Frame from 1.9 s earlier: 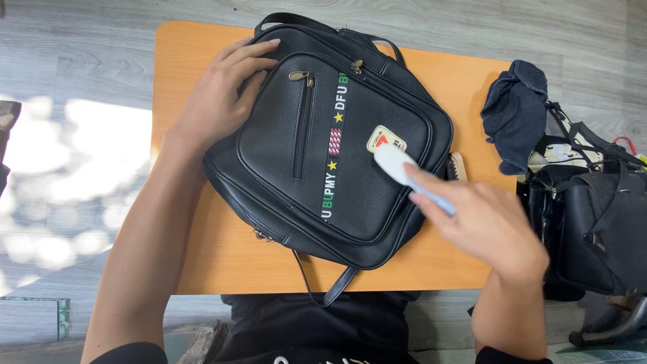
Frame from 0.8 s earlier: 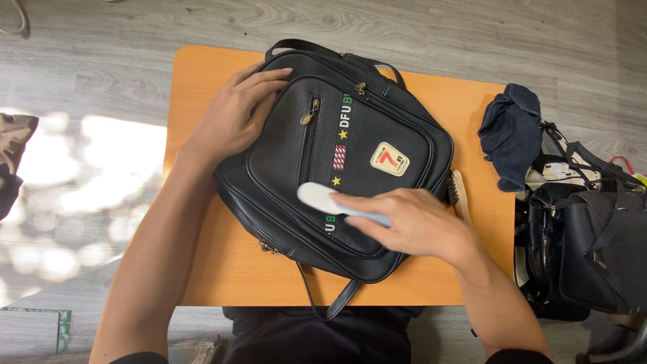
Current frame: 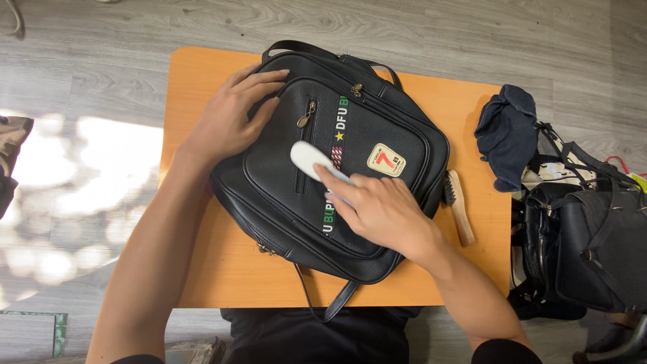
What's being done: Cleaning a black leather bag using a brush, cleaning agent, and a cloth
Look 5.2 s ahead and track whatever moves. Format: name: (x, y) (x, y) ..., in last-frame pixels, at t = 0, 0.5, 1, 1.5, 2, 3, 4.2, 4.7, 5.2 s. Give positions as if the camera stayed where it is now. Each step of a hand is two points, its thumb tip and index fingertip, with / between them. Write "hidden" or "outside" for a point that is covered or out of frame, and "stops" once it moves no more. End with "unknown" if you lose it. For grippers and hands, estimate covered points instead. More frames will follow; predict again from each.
white plastic brush: (326, 172) (359, 171) (411, 176) (342, 221) (384, 199) (330, 169) (319, 196) (300, 165) (346, 169)
left hand: (277, 99)/(286, 85) (278, 101)/(287, 87) (278, 101)/(285, 91) (283, 99)/(288, 87) (282, 101)/(291, 85) (279, 101)/(288, 83) (277, 99)/(286, 88) (263, 96)/(285, 88) (266, 96)/(287, 85)
right hand: (333, 200)/(317, 166) (369, 193)/(358, 163) (411, 204)/(410, 168) (358, 246)/(336, 221) (394, 224)/(386, 191) (341, 192)/(324, 160) (335, 221)/(311, 191) (318, 182)/(294, 158) (355, 192)/(343, 158)

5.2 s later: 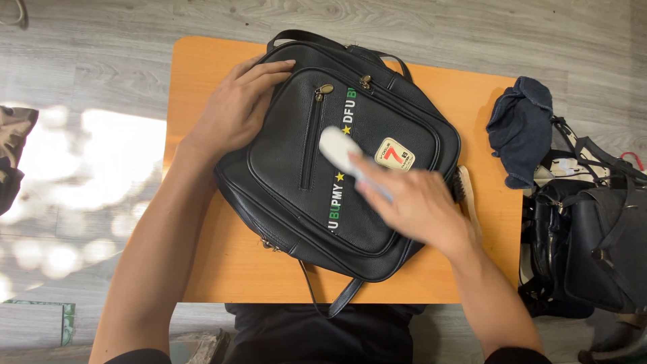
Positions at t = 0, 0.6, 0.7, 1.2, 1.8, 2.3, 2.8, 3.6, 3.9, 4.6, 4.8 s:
white plastic brush: (354, 164) (469, 205) (519, 184) (482, 190) stops
dark blue cloth: (520, 128) (520, 128) (520, 128) (520, 128) (391, 93) (288, 123) (296, 116) (324, 180) (332, 163) (344, 235) (400, 142)
left hand: (271, 87)/(293, 76) (286, 91)/(295, 75) (284, 90)/(295, 76) (283, 89)/(294, 73) (277, 86)/(293, 73) (257, 100)/(286, 75) (266, 90)/(288, 74) stops
right hand: (362, 188)/(350, 152) (476, 237)/(480, 200) (509, 206)/(529, 175) (526, 157)/(560, 126) (405, 115)/(396, 93) (301, 134)/(285, 116) (308, 113)/(309, 101) (343, 182)/(329, 164) (349, 178)/(342, 156) (363, 242)/(345, 219) (425, 147)/(415, 123)

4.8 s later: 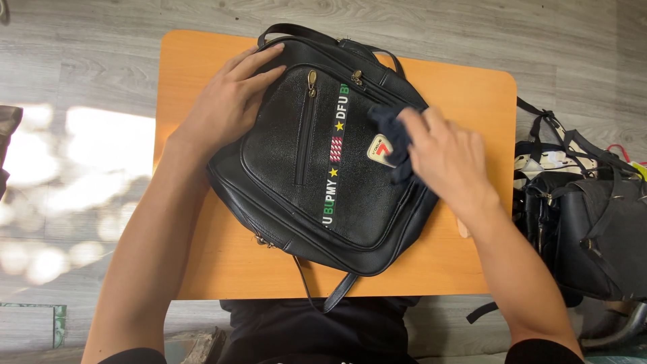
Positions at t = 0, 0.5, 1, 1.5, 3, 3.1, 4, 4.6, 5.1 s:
black leather backpack: (331, 153) (331, 153) (331, 153) (331, 153) (331, 153) (331, 153) (331, 153) (324, 139) (306, 118)
wooden brush: (463, 229) (463, 229) (463, 229) (463, 229) (461, 187) (461, 189) (437, 186) (426, 174) (410, 194)
dark blue cloth: (392, 136) (400, 176) (366, 232) (353, 227) (474, 108) stops
left hand: (261, 87)/(285, 69) (263, 86)/(285, 69) (264, 85)/(286, 68) (264, 85)/(288, 68) (275, 84)/(288, 65) (274, 85)/(287, 66) (277, 86)/(285, 68) (269, 89)/(268, 60) (232, 78)/(219, 33)
right hand: (417, 141)/(407, 118) (409, 171)/(413, 144) (378, 224)/(376, 207) (362, 213)/(359, 194) (456, 204)/(470, 204) (452, 205)/(467, 206) (440, 200)/(437, 186) (376, 233)/(431, 154) (367, 254)/(409, 178)

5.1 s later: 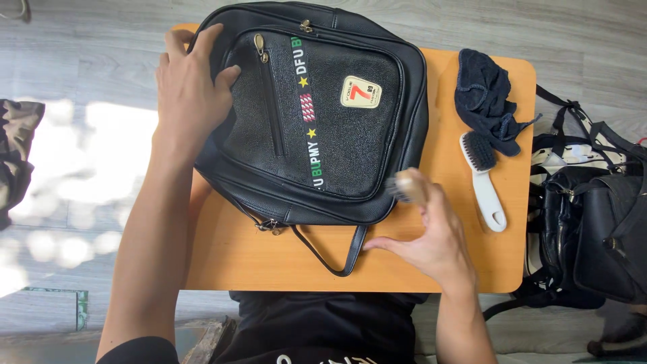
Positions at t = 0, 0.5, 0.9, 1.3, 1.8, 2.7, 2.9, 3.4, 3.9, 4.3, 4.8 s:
black leather backpack: (309, 111) (295, 114) stops
wooden brush: (410, 189) (452, 175) (465, 159) (407, 160) (368, 169) (336, 187) (348, 182) (405, 169) (334, 220) (373, 198) (317, 221)
left hand: (233, 72)/(219, 26) (245, 125)/(180, 69) (336, 142)/(344, 100) stops
right hand: (368, 250)/(412, 172) (434, 191)/(463, 156) (460, 178)/(472, 155) (409, 182)/(416, 158) (381, 189)/(372, 162) (368, 211)/(342, 188) (367, 208)/(355, 182) (415, 193)/(416, 172) (369, 237)/(345, 223) (386, 225)/(383, 221) (343, 243)/(324, 226)

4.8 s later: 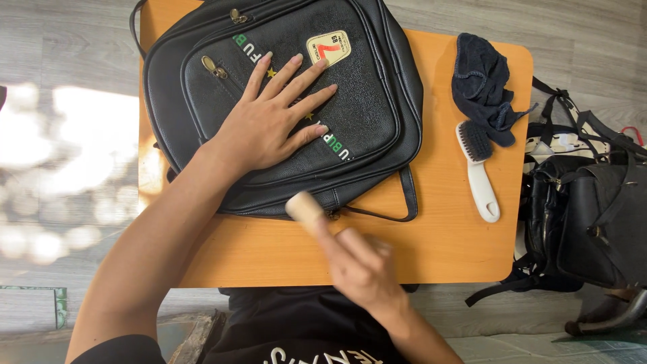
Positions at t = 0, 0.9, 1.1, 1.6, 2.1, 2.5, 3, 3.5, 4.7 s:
wooden brush: (310, 215) (389, 181) (294, 226) (310, 219) (394, 172) (416, 162) (412, 162) (322, 208) (339, 206)
right hand: (337, 238)/(318, 221) (393, 205)/(400, 186) (314, 243)/(305, 228) (344, 237)/(321, 221) (418, 200)/(404, 178) (424, 186)/(427, 165) (418, 182)/(424, 165) (362, 233)/(331, 209) (386, 227)/(348, 207)

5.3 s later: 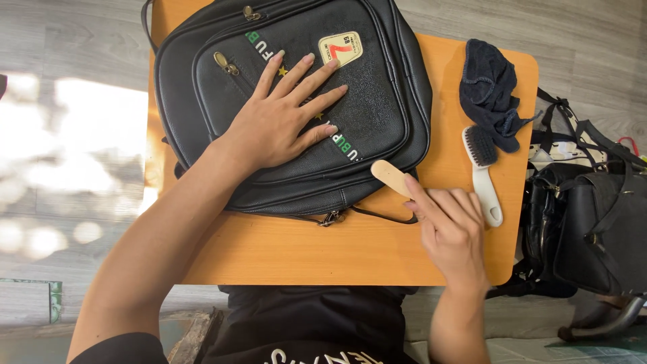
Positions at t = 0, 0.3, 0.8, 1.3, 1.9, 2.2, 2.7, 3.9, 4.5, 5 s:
wooden brush: (398, 182) (293, 203) (367, 178) (335, 214) (295, 190) (331, 183) (399, 168) (359, 182) (467, 157) (460, 159)
right hand: (428, 198)/(409, 177) (326, 200)/(303, 192) (419, 173)/(378, 163) (369, 201)/(354, 194) (334, 183)/(309, 175) (368, 174)/(341, 167) (447, 168)/(409, 157) (386, 170)/(368, 162) (468, 170)/(483, 149) (459, 177)/(472, 153)

